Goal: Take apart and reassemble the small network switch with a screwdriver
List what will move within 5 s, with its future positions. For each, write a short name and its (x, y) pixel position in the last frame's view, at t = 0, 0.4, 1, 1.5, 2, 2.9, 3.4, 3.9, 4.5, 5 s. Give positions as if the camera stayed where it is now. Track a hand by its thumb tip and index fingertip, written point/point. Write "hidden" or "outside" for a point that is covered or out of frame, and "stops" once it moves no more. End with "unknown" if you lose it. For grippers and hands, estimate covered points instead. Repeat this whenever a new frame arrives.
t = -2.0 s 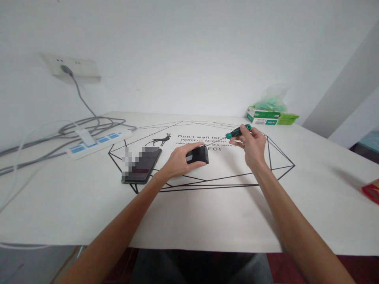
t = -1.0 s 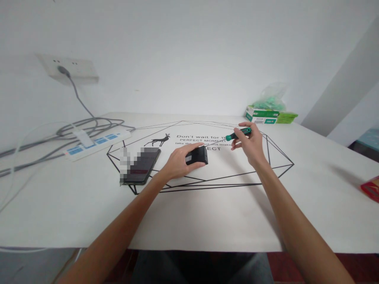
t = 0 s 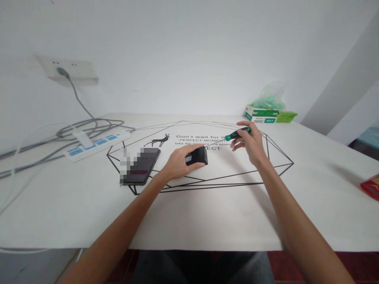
small black network switch: (192, 159) (191, 158) (191, 159) (191, 158) (190, 159) (183, 167) stops
green and black screwdriver: (230, 136) (229, 137) (228, 139) (228, 139) (228, 139) (225, 153) stops
left hand: (204, 164)/(204, 147) (204, 163)/(203, 146) (204, 163)/(203, 148) (203, 164)/(202, 148) (203, 165)/(203, 149) (200, 174)/(200, 153) (200, 174)/(201, 153) (201, 172)/(202, 154) (202, 172)/(203, 154) (197, 152)/(200, 150)
right hand: (236, 129)/(239, 125) (232, 131)/(236, 128) (230, 134)/(235, 128) (230, 134)/(236, 127) (231, 130)/(234, 131) (224, 150)/(230, 152) (224, 149)/(232, 155) (223, 148)/(236, 155) (222, 150)/(233, 155) (224, 145)/(234, 154)

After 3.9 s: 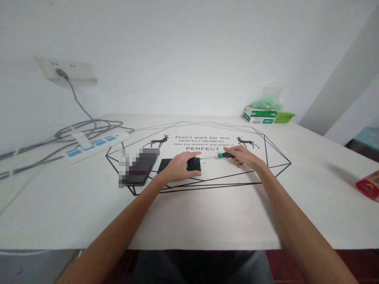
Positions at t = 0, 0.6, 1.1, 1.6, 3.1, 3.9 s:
left hand: (200, 173)/(200, 154) (200, 173)/(202, 154) (195, 153)/(199, 151) (191, 151)/(194, 153) (198, 175)/(195, 160) (198, 175)/(195, 160)

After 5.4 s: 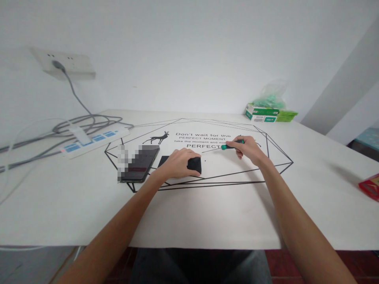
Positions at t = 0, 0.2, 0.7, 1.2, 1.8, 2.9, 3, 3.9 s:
left hand: (201, 175)/(201, 160) (198, 178)/(201, 157) (199, 179)/(200, 157) (201, 175)/(202, 158) (198, 161)/(199, 162) (198, 160)/(198, 163) (198, 159)/(198, 162) (197, 157)/(196, 161)

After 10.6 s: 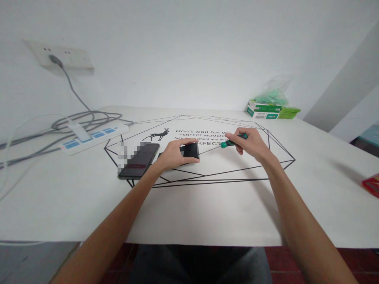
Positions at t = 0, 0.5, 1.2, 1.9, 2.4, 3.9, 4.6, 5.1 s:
right hand: (225, 134)/(237, 144) (225, 134)/(235, 143) (225, 135)/(230, 137) (226, 139)/(229, 133) (225, 138)/(228, 129) (225, 139)/(227, 137) (224, 135)/(228, 138) (225, 142)/(229, 133)

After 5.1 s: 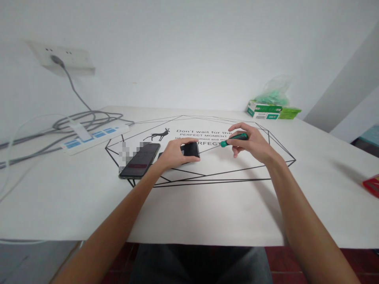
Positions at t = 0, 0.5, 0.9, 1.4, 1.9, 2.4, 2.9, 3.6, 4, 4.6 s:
small black network switch: (184, 152) (184, 152) (184, 152) (184, 152) (184, 152) (185, 151) (180, 152) (187, 166) stops
green and black screwdriver: (226, 144) (225, 143) (226, 144) (226, 144) (226, 144) (226, 143) (230, 136) (221, 142) (217, 145) (217, 143)
left hand: (200, 159)/(199, 143) (200, 159)/(199, 143) (200, 159)/(199, 143) (200, 159)/(199, 143) (200, 159)/(199, 143) (199, 158)/(199, 143) (182, 127)/(177, 130) (184, 146)/(175, 147) (181, 146)/(175, 145) (195, 153)/(192, 149)
right hand: (227, 142)/(230, 132) (225, 142)/(230, 132) (225, 138)/(229, 137) (227, 142)/(231, 133) (226, 136)/(231, 139) (226, 135)/(230, 138) (233, 128)/(237, 134) (220, 136)/(225, 141) (215, 140)/(220, 146) (216, 137)/(222, 143)

